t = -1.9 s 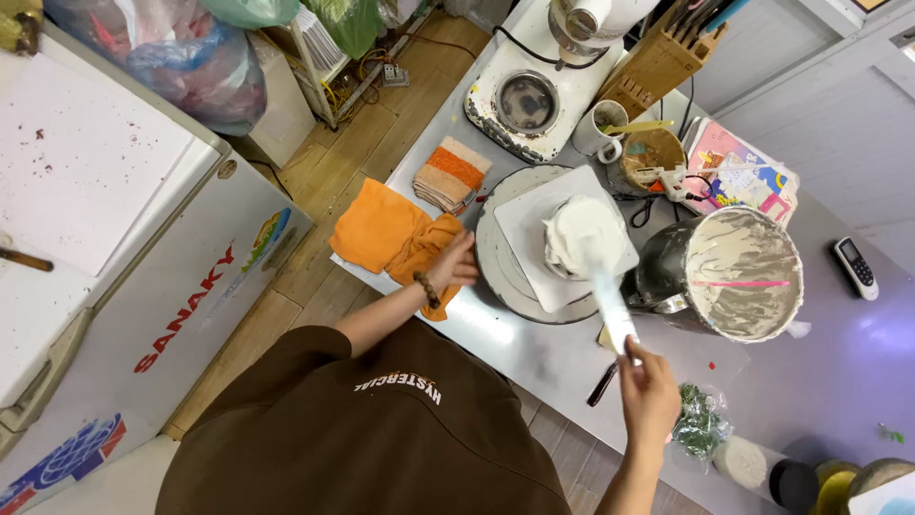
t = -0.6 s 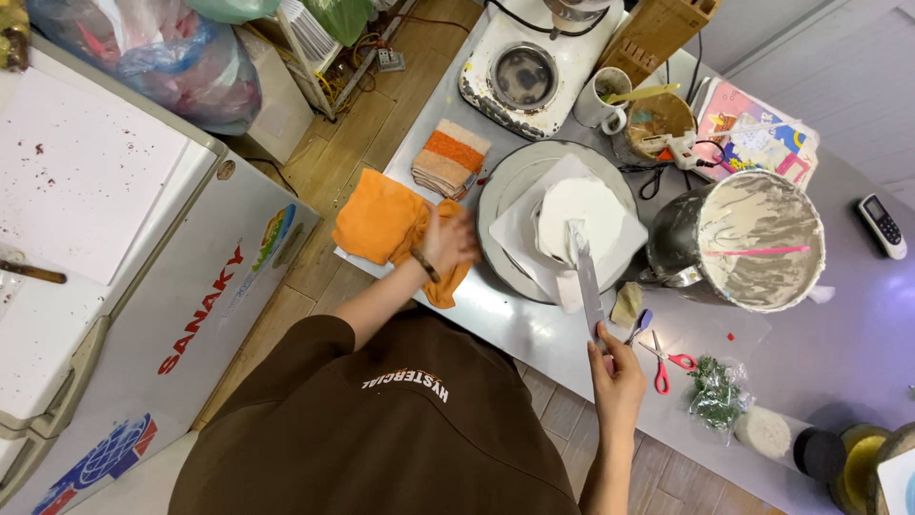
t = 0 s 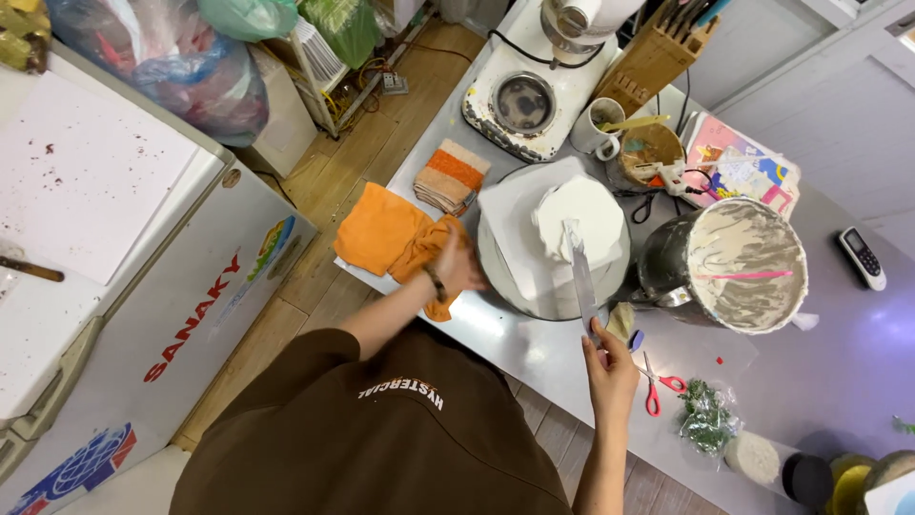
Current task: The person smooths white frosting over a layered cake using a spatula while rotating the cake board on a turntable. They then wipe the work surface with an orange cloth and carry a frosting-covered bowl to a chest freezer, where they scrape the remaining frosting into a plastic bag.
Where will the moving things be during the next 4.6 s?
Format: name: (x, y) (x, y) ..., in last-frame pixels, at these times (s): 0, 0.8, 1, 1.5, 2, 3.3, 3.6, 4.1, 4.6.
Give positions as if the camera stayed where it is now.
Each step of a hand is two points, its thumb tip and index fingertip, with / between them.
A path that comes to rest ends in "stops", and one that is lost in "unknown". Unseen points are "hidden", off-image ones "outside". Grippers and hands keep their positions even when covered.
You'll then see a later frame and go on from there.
pink-handled icing spatula: (585, 290) (575, 293) (565, 294) (635, 223) (643, 197) (624, 217) (612, 238) (607, 241) (615, 216)
white frosted cake on square board: (576, 225) (580, 231) (581, 226) (595, 224) (611, 237) (618, 237) (618, 240) (615, 237) (621, 248)
round grey cake turntable: (553, 239) (554, 234) (552, 234) (568, 244) (578, 246) (587, 238) (587, 238) (591, 234) (598, 243)
left hand: (447, 222)/(486, 244) (435, 226)/(482, 234) (438, 227)/(488, 238) (492, 266)/(533, 293) (485, 263)/(507, 266) (483, 256)/(516, 266) (476, 250)/(509, 250) (479, 243)/(510, 243) (485, 252)/(517, 250)
right hand: (584, 341)/(597, 323) (575, 348)/(588, 328) (572, 344)/(577, 325) (666, 227)/(655, 204) (672, 196)/(668, 191) (669, 213)/(657, 217) (653, 224)/(602, 236) (654, 230)/(653, 235) (644, 219)/(648, 216)

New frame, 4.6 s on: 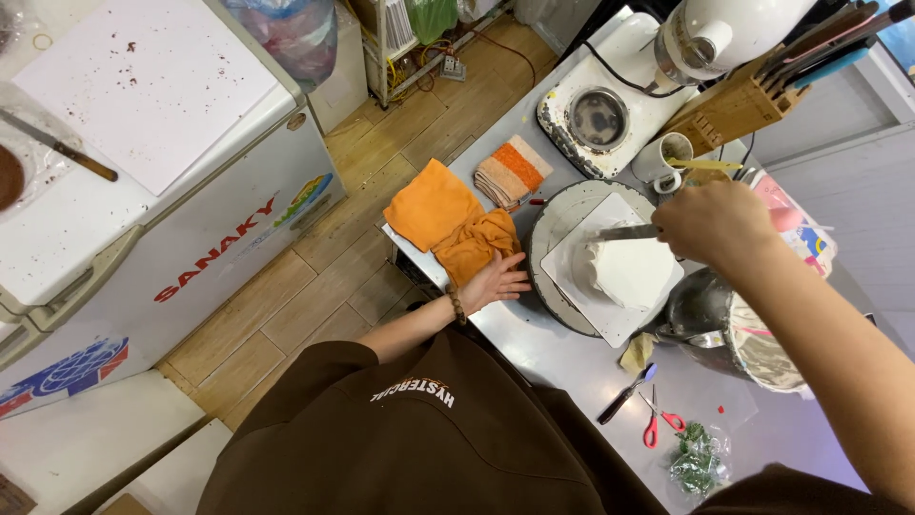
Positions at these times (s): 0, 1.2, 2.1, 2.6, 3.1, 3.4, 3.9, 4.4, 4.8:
pink-handled icing spatula: (640, 232) (632, 243) (633, 242) (635, 228) (637, 209) (628, 237) (615, 220) (615, 229) (619, 227)
white frosted cake on square board: (625, 266) (622, 245) (627, 239) (626, 236) (628, 236) (627, 236) (624, 241) (624, 239) (624, 248)
left hand: (494, 251)/(521, 254) (503, 238)/(527, 242) (501, 240)/(527, 245) (508, 247)/(539, 256) (502, 242)/(529, 253) (509, 234)/(527, 243) (559, 279)/(533, 254) (553, 264)/(534, 240) (572, 301)/(577, 271)
right hand: (670, 238)/(673, 236) (681, 236)/(666, 232) (685, 223)/(620, 237) (679, 214)/(609, 223) (676, 209)/(676, 215) (665, 224)/(654, 228) (651, 215)/(646, 219) (659, 223)/(649, 225) (657, 224)/(659, 231)

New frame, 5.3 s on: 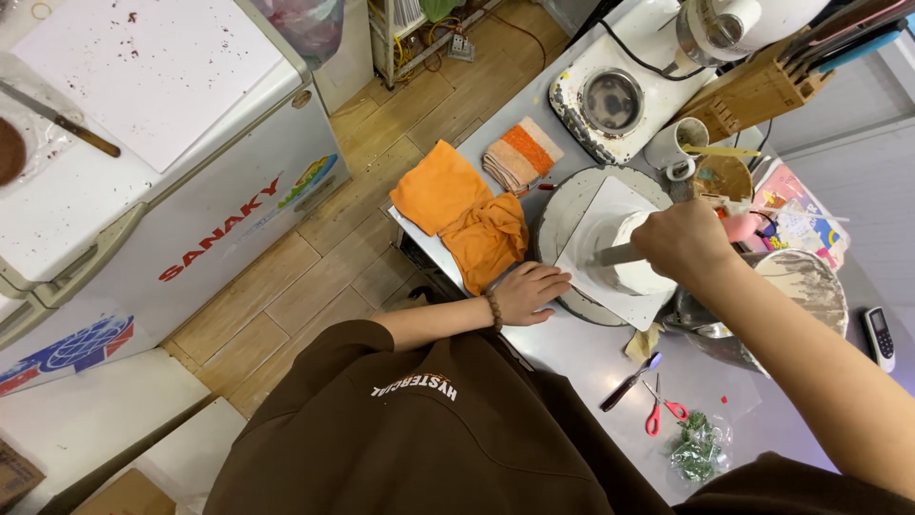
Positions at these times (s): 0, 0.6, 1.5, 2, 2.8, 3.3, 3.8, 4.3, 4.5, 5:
pink-handled icing spatula: (623, 253) (616, 250) (608, 223) (605, 220) (610, 241) (615, 263) (608, 266) (604, 269) (604, 268) (704, 307)
white frosted cake on square board: (632, 255) (621, 247) (613, 233) (614, 226) (617, 235) (629, 233) (624, 229) (613, 227) (609, 230) (602, 237)
round grey cake turntable: (609, 246) (607, 240) (603, 236) (599, 234) (593, 246) (599, 239) (600, 229) (600, 237) (592, 244) (579, 252)
left hand: (551, 314)/(566, 286) (551, 273)/(552, 239) (539, 277)/(538, 243) (541, 317)/(553, 284) (540, 332)/(563, 290) (559, 254)/(562, 210) (541, 272)/(555, 240) (551, 277)/(560, 246) (538, 280)/(546, 251) (529, 265)/(522, 216)
right hand: (667, 250)/(670, 253) (652, 243)/(600, 251) (643, 220)/(634, 225) (646, 213)/(593, 224) (652, 241)/(654, 250) (659, 269)/(657, 279) (657, 279)/(654, 282) (650, 275)/(650, 282) (650, 274)/(650, 282) (738, 345)/(735, 322)

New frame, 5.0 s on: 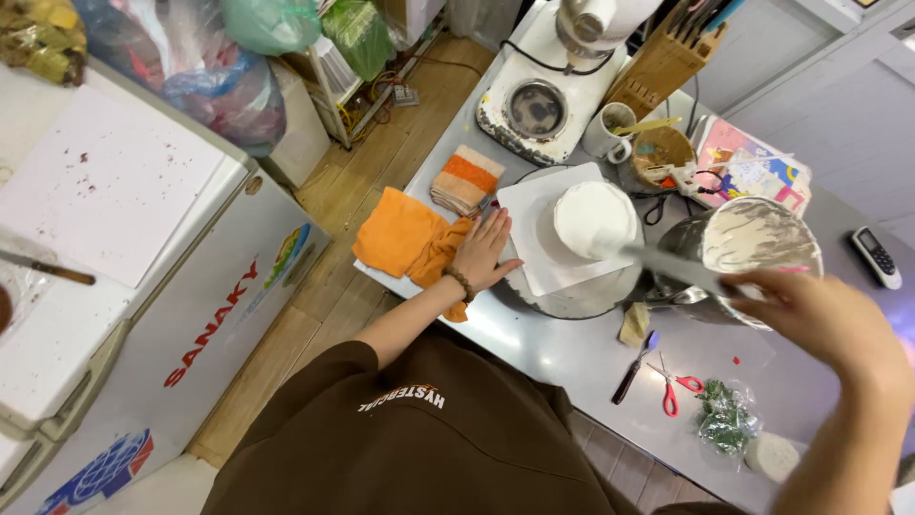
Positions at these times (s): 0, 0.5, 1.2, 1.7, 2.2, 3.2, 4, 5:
pink-handled icing spatula: (693, 273) (701, 358) (705, 388) (849, 291) (763, 271) (769, 268) (620, 201) (627, 181)
white frosted cake on square board: (588, 222) (569, 234) (587, 220) (576, 207) (584, 216) (579, 215) (624, 219) (634, 225)
round grey cake turntable: (568, 242) (557, 253) (575, 238) (569, 224) (579, 232) (576, 232) (607, 240) (611, 242)
left hand: (520, 262)/(506, 217) (508, 293)/(497, 246) (515, 299)/(516, 257) (510, 297)/(526, 279) (512, 300)/(530, 281) (506, 301)/(525, 283) (558, 317)/(574, 297) (566, 338)/(593, 316)
right hand: (734, 306)/(729, 283) (674, 408)/(689, 395) (699, 412)/(689, 413) (883, 292)/(881, 295) (776, 273)/(773, 287) (789, 278)/(786, 285) (659, 199)/(645, 196) (635, 177)/(645, 179)

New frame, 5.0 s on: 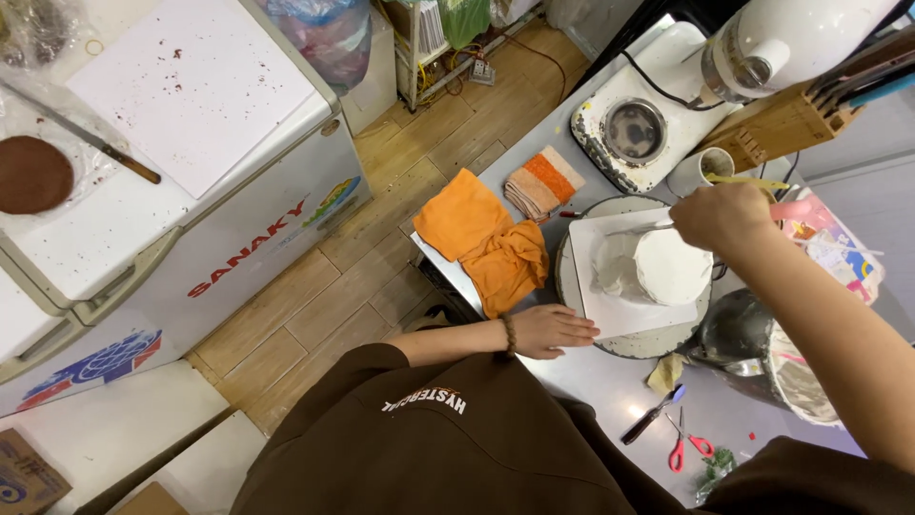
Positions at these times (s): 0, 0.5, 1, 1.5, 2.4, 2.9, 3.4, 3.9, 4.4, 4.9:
pink-handled icing spatula: (672, 225) (649, 255) (654, 274) (639, 283) (621, 275) (627, 278) (618, 272) (626, 274) (633, 281) (622, 291)
white frosted cake on square board: (659, 267) (670, 279) (670, 289) (658, 287) (643, 279) (653, 276) (641, 264) (643, 250) (654, 252) (647, 259)
round grey cake turntable: (632, 278) (640, 283) (637, 288) (631, 279) (629, 273) (638, 276) (626, 273) (617, 267) (625, 261) (617, 261)
left hand: (560, 357)/(593, 342) (564, 306)/(568, 295) (576, 370)/(603, 349) (566, 322)/(577, 290) (563, 338)/(572, 302) (579, 288)/(580, 246) (556, 323)/(570, 292) (562, 332)/(576, 296) (577, 261)/(578, 225) (546, 300)/(567, 269)
right hand: (683, 223)/(690, 227) (694, 261)/(688, 259) (692, 272)/(695, 280) (685, 284)/(682, 287) (667, 273)/(657, 271) (676, 283)/(675, 286) (665, 273)/(664, 277) (670, 278)/(666, 278) (680, 284)/(674, 284) (672, 296)/(670, 301)

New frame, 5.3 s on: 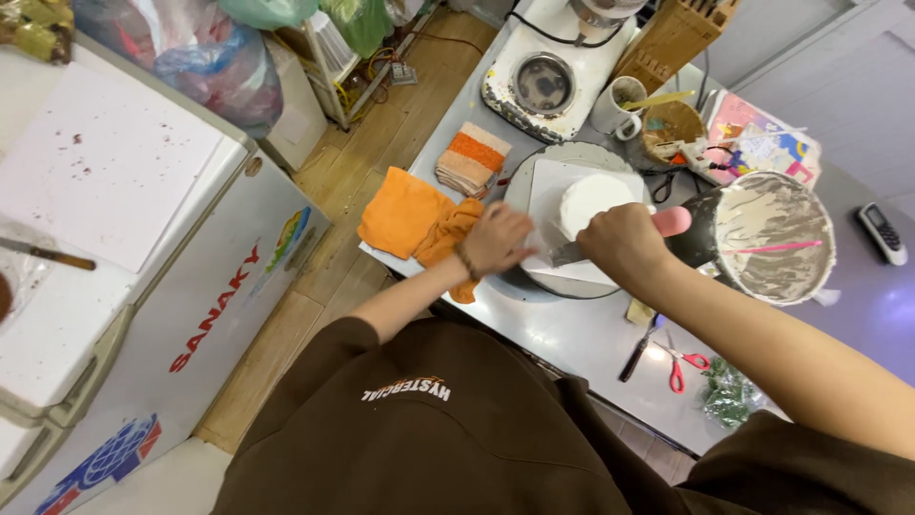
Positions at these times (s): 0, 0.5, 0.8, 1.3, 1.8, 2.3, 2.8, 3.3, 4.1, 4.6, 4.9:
pink-handled icing spatula: (575, 252) (587, 268) (697, 284) (754, 354) (840, 339) (787, 369) (718, 309) (670, 346) stops
white frosted cake on square board: (592, 212) (595, 221) (592, 223) (573, 224) (580, 214) (589, 181) (594, 158) (608, 178) (595, 220) (599, 208) (597, 200)
round grey cake turntable: (576, 220) (584, 236) (577, 241) (564, 245) (575, 235) (584, 207) (586, 185) (591, 203) (568, 228) (570, 219) (575, 221)
clear plastic scraper with red dot: (741, 357) (741, 357) (741, 357) (741, 357) (741, 357) (741, 357) (741, 357) (762, 326) (699, 302) (640, 263) (631, 252)
left hand: (538, 249)/(533, 220) (538, 233)/(531, 199) (519, 253)/(508, 215) (506, 255)/(500, 216) (517, 245)/(508, 207) (543, 256)/(527, 221) (535, 219)/(521, 185) (522, 214)/(507, 177) (512, 187)/(503, 194) (508, 235)/(503, 237) (491, 232)/(495, 235)
right hand: (607, 246)/(609, 251) (617, 259)/(617, 263) (701, 291)/(708, 271) (688, 380)/(704, 375) (744, 343)/(734, 343) (706, 367)/(697, 378) (677, 315)/(681, 309) (726, 326)/(734, 305) (662, 319)/(666, 320) (621, 283)/(627, 284) (614, 276)/(619, 276)

